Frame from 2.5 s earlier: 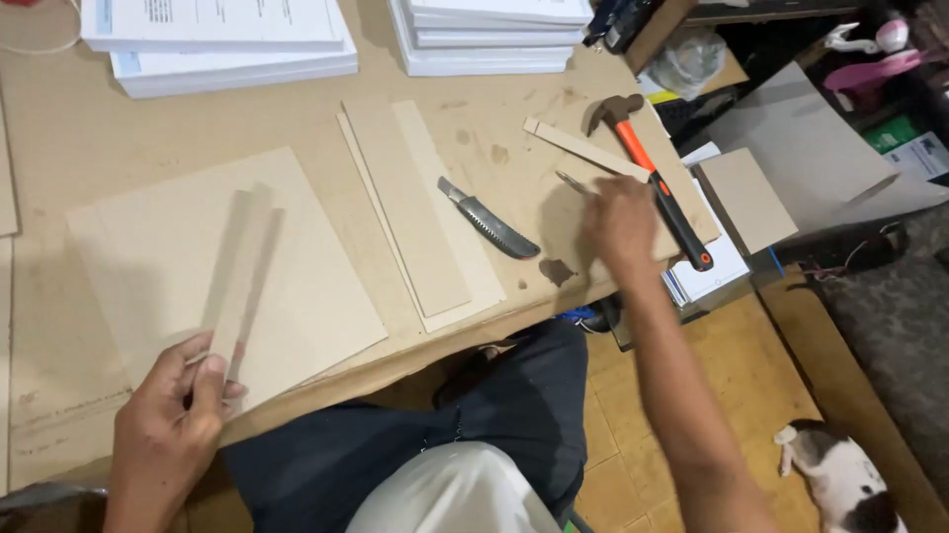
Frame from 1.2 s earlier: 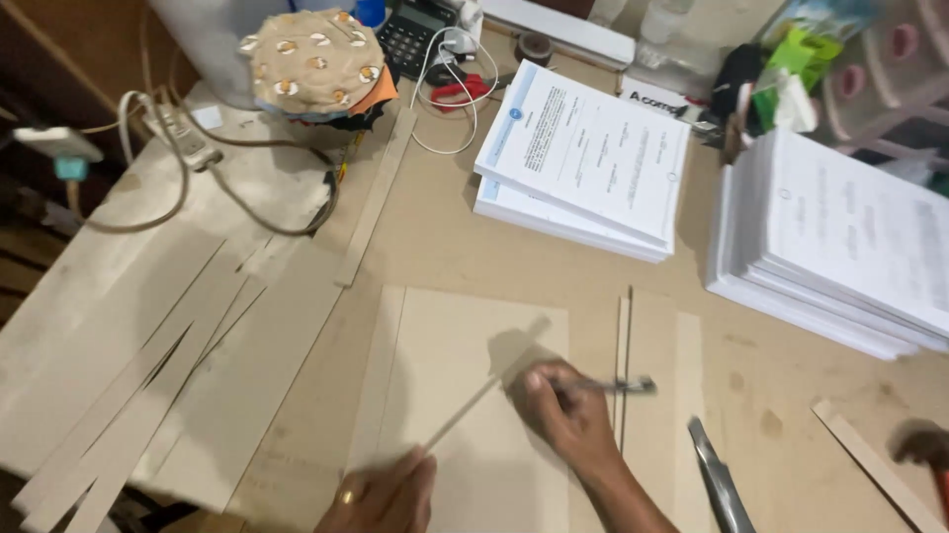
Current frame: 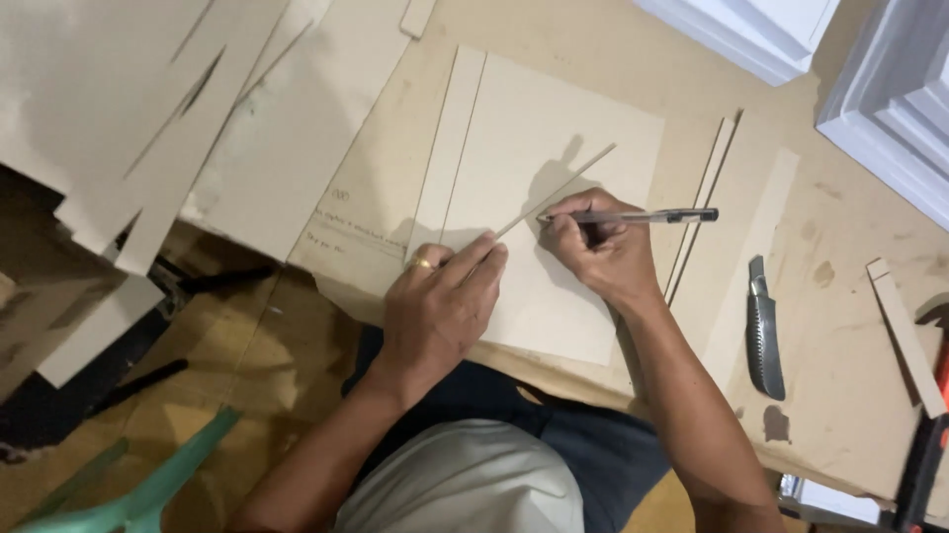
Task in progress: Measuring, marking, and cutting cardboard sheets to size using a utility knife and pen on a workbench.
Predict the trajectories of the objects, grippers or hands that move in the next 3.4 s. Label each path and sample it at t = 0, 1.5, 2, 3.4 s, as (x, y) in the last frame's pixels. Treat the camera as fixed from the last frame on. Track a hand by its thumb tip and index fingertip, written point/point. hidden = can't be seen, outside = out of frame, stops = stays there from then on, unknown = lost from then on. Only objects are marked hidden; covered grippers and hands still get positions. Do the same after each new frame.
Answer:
ballpoint pen: (630, 216) (648, 201) (650, 203) (660, 198)
narrow cardboard strip: (534, 207) (539, 209) (541, 210) (540, 234)
right hand: (554, 216)/(546, 205) (574, 205)/(567, 193) (577, 210)/(568, 203) (587, 201)/(583, 194)

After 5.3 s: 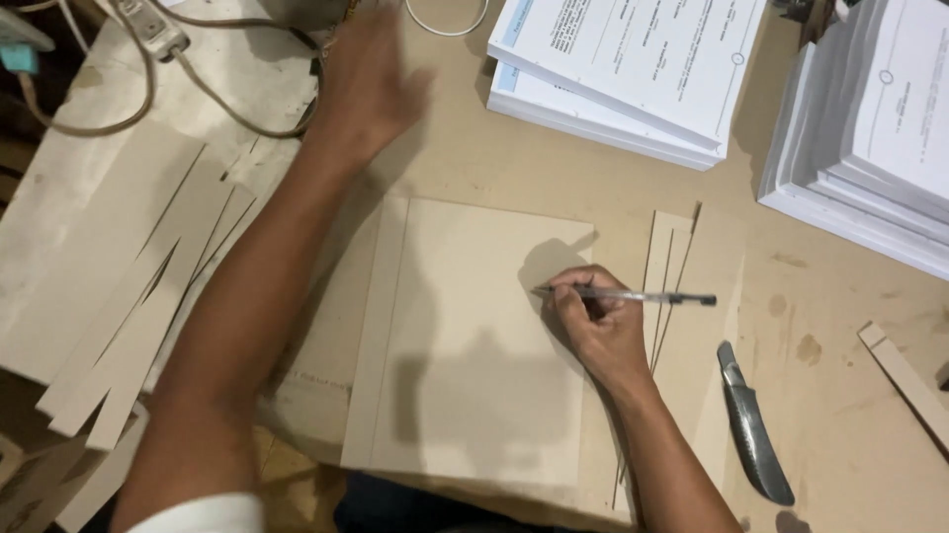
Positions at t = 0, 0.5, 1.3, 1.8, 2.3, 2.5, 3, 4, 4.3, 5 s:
ballpoint pen: (626, 295) (630, 325) (623, 325) (618, 327) (627, 315) (638, 287) outside (898, 456) stops
printed document booklet: (908, 104) (908, 104) (908, 104) (908, 104) (908, 104) (908, 104) (908, 104) (908, 104) (908, 104) (917, 162)
right hand: (561, 288)/(553, 287) (558, 298)/(550, 298) (563, 278)/(554, 275) (552, 281)/(545, 284) (559, 294)/(546, 289) (571, 280)/(559, 273) outside (629, 470)/(697, 430) (681, 490)/(734, 453) outside

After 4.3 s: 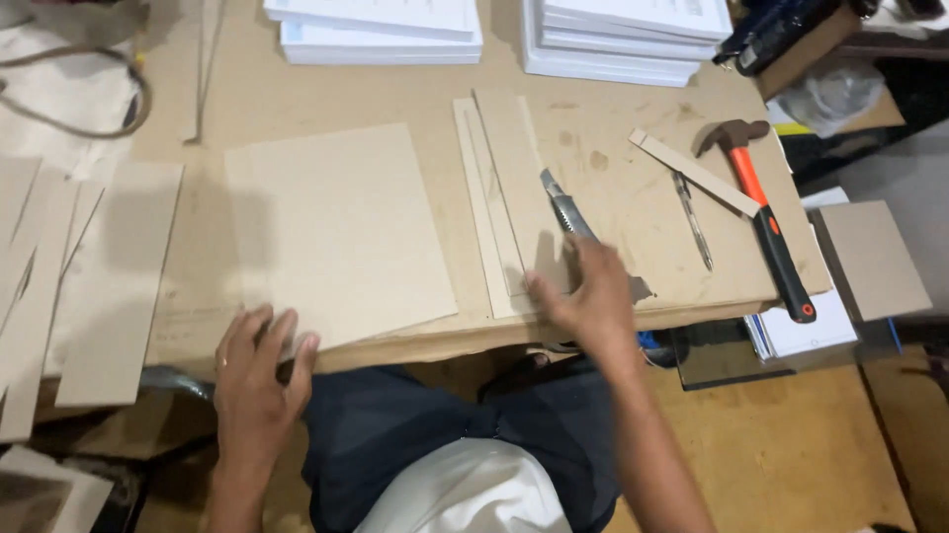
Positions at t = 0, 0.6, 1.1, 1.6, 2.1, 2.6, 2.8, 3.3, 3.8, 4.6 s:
printed document booklet: (638, 15) (641, 17) (632, 17) (703, 14) (501, 182) (380, 210) (377, 213) (369, 211) (362, 212) (356, 214)
left hand: (310, 342)/(292, 318) (311, 338)/(295, 314) (306, 337)/(292, 312) (304, 333)/(290, 307) (280, 339)/(270, 305) (268, 303)/(266, 280) (268, 306)/(266, 284) (255, 309)/(253, 286) (248, 354)/(245, 335) (243, 359)/(258, 347)
right hand: (531, 277)/(565, 241) (742, 11)/(730, 27) (700, 23)/(704, 34) (699, 83)/(726, 70) (519, 130)/(542, 140) (410, 179)/(424, 165) (409, 180)/(420, 164) (408, 181)/(419, 166) (417, 182)/(425, 167) (417, 182)/(425, 168)

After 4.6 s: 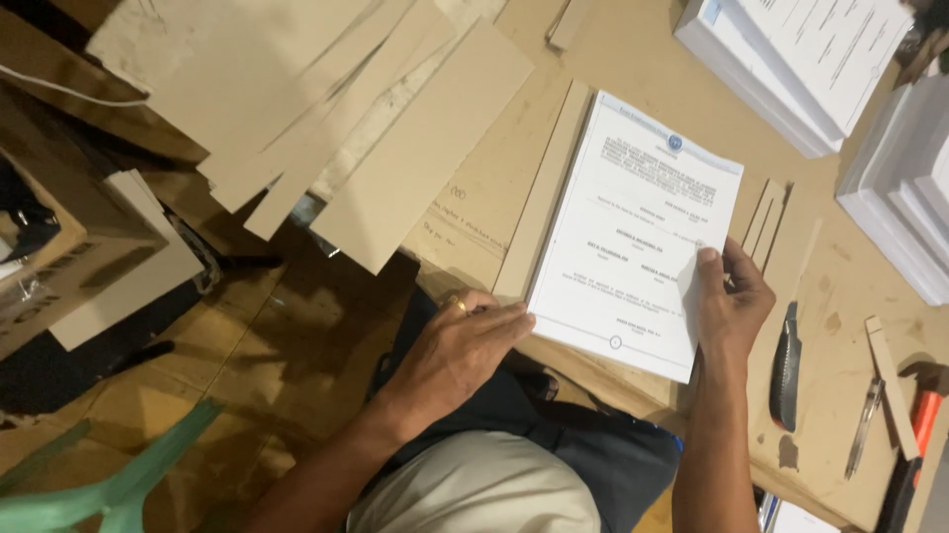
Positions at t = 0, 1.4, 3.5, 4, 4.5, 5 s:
ballpoint pen: (863, 428) (863, 428) hidden (740, 405) (742, 285) (729, 283)
narrow cardboard strip with marked end: (891, 386) (891, 386) (467, 75) (510, 128) (505, 116) (492, 125)
left hand: (518, 329)/(534, 326) (529, 344)/(540, 338) (570, 169)/(550, 157) (572, 214)/(577, 180) (576, 217)/(576, 180) (564, 213)/(564, 182)
right hand: (710, 248)/(718, 237) (738, 278)/(749, 260) (865, 420)/(860, 409) (763, 389)/(749, 359) (730, 294)/(757, 258) (682, 281)/(674, 253)

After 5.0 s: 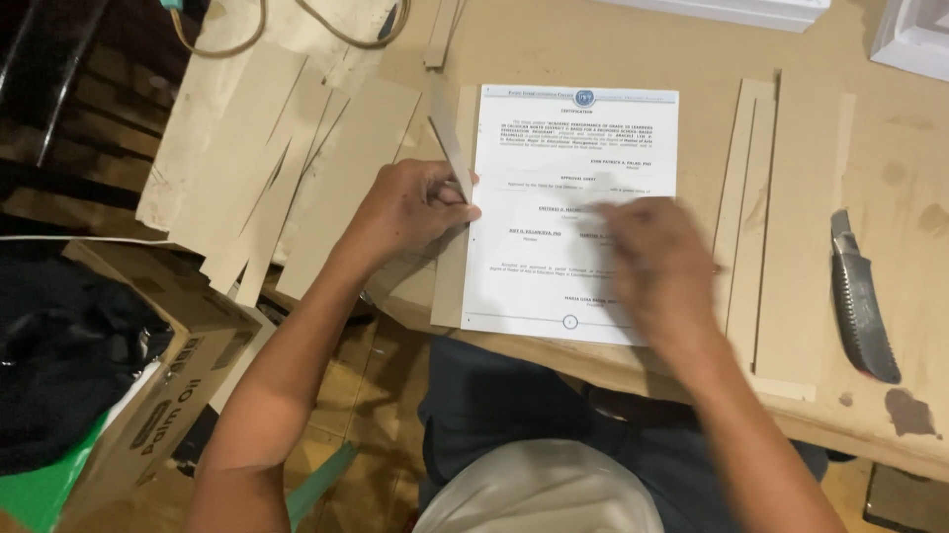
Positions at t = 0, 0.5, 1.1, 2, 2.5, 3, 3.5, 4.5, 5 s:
ballpoint pen: (638, 230) (548, 197) (548, 201) (548, 204) outside outside stops
narrow cardboard strip with marked end: (451, 151) (448, 147) (445, 145) (446, 147) (360, 167) (640, 347) (861, 381) (650, 332) (694, 353)
printed document booklet: (571, 207) (571, 207) (571, 207) (571, 207) (571, 207) (571, 207) (559, 203) (564, 216) (582, 136)
left hand: (468, 215)/(470, 185) (464, 215)/(472, 189) (463, 214)/(470, 194) (467, 216)/(471, 192) (469, 264)/(469, 246) (569, 431)/(564, 424) (605, 356)/(619, 302) (493, 241)/(455, 199) (517, 156)/(518, 82)
right hand: (619, 241)/(597, 215) (522, 198)/(505, 194) (523, 207)/(503, 202) (525, 210)/(506, 210) (930, 292)/outside (647, 417)/(628, 380) (827, 351)/(884, 321) (623, 338)/(645, 304) (660, 351)/(695, 304)

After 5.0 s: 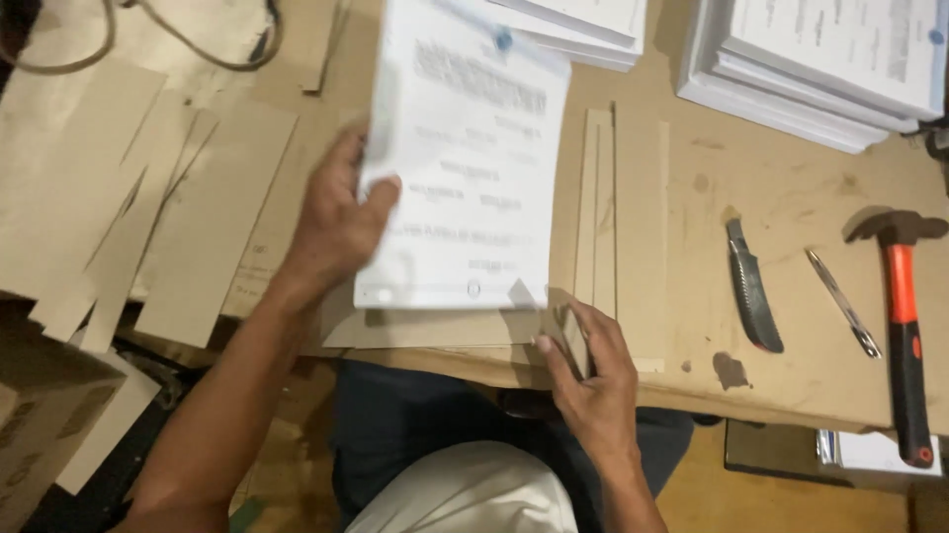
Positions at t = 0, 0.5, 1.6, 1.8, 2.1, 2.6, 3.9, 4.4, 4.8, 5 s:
narrow cardboard strip with marked end: (578, 343) (659, 327) (676, 6) (694, 19) (671, 27) (679, 46) (649, 342) (661, 303) (613, 293) (462, 345)
printed document booklet: (463, 155) (558, 8) (557, 2) (562, 15) (553, 16) (558, 26) hidden outside stops
stack of printed documents: (586, 30) (586, 30) (556, 33) (562, 41) (546, 40) (554, 46) (549, 26) stops
wide cardboard strip: (639, 222) (639, 222) hidden hidden hidden hidden (475, 237) (392, 259) stops
wide cardboard strip: hidden hidden hidden hidden hidden hidden hidden (623, 235) (552, 201) (389, 241)
left hand: (397, 173)/(393, 106) outside (466, 17)/(445, 1) (476, 23)/outside (481, 18)/outside unknown
right hand: (545, 344)/(569, 299) (623, 325)/(647, 282) (649, 18)/(652, 25) (654, 28)/(654, 23) (632, 29)/(651, 39) (648, 52)/(675, 56) (610, 339)/(664, 308) (595, 324)/(651, 291) (560, 312)/(577, 288) (405, 328)/(431, 288)

